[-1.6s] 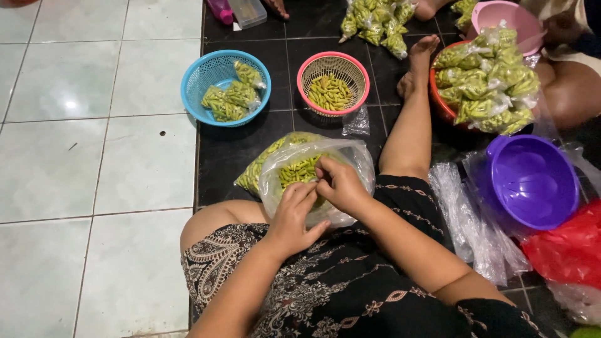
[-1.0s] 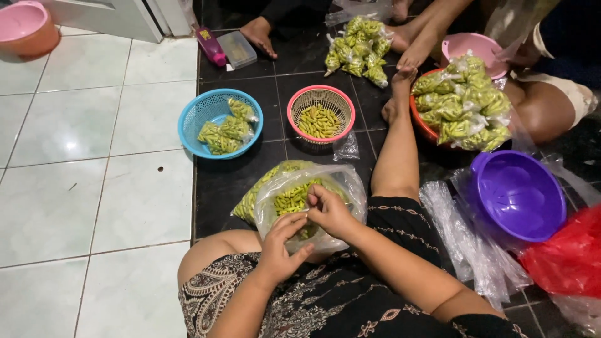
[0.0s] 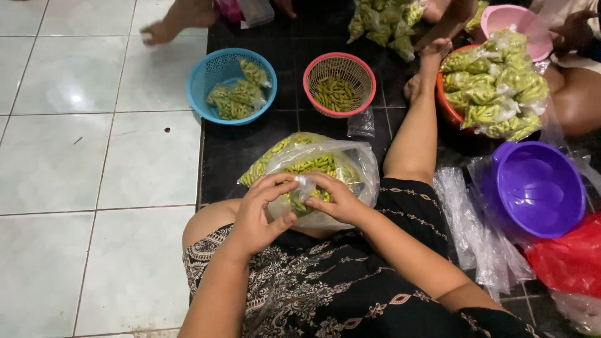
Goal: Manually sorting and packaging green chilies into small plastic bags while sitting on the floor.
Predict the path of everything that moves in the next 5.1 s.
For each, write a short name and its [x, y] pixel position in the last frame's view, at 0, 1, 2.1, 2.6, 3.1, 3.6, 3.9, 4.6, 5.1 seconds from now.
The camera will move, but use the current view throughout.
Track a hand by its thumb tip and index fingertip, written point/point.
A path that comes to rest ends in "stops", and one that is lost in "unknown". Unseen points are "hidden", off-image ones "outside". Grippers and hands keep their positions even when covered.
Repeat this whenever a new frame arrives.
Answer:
small tied bag of green chilies: [305, 195] [222, 98] stops
small empty clear plastic bag: hidden hidden [455, 195] [455, 180] [349, 209] [339, 219] [332, 192] [320, 190] [312, 189]
left hand: [301, 216]/[299, 182] [260, 159]/[252, 148] [217, 165]/[222, 165] [238, 159]/[237, 151] [340, 215]/[342, 199] [338, 221]/[335, 221] [313, 206]/[312, 205] [317, 212]/[315, 212] [317, 207]/[307, 204]
right hand: [306, 202]/[301, 179] [364, 196]/[361, 194] [447, 198]/[455, 190] [472, 189]/[483, 178] [375, 206]/[372, 197] [349, 219]/[349, 214] [349, 214]/[347, 207] [331, 223]/[331, 213] [324, 219]/[328, 204]

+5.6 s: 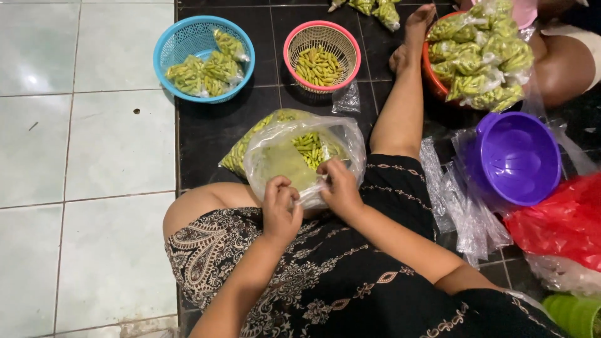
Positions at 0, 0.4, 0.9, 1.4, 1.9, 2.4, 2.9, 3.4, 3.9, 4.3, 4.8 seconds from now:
small empty clear plastic bag: [292, 173] [283, 171] [266, 174] [268, 176] [269, 176] [260, 176] [257, 172] [256, 169] [247, 169] [248, 172] [266, 175]
large open clear bag of green chilies: [305, 158] [305, 158] [305, 158] [305, 158] [298, 165] [277, 147] [288, 156] [300, 164] stops
left hand: [298, 197]/[296, 198] [272, 188]/[280, 177] [258, 189]/[254, 175] [261, 192]/[256, 177] [263, 189]/[258, 176] [250, 190]/[245, 176] [236, 188]/[241, 170] [235, 186]/[241, 160] [226, 187]/[233, 160] [228, 192]/[234, 165] [247, 182]/[253, 168]
right hand: [320, 181]/[319, 174] [316, 155]/[316, 147] [286, 196]/[286, 166] [316, 167]/[312, 147] [326, 170]/[348, 162] [332, 146]/[334, 144] [346, 137]/[350, 129] [283, 191]/[286, 166] [288, 190]/[285, 169] [297, 167]/[297, 151] [310, 137]/[306, 139]

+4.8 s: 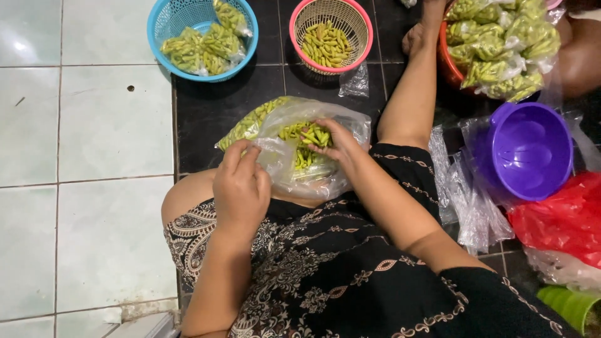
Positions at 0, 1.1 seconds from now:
left hand: [254, 165]/[261, 149] [246, 159]/[244, 146]
right hand: [318, 119]/[313, 121] [335, 111]/[322, 115]

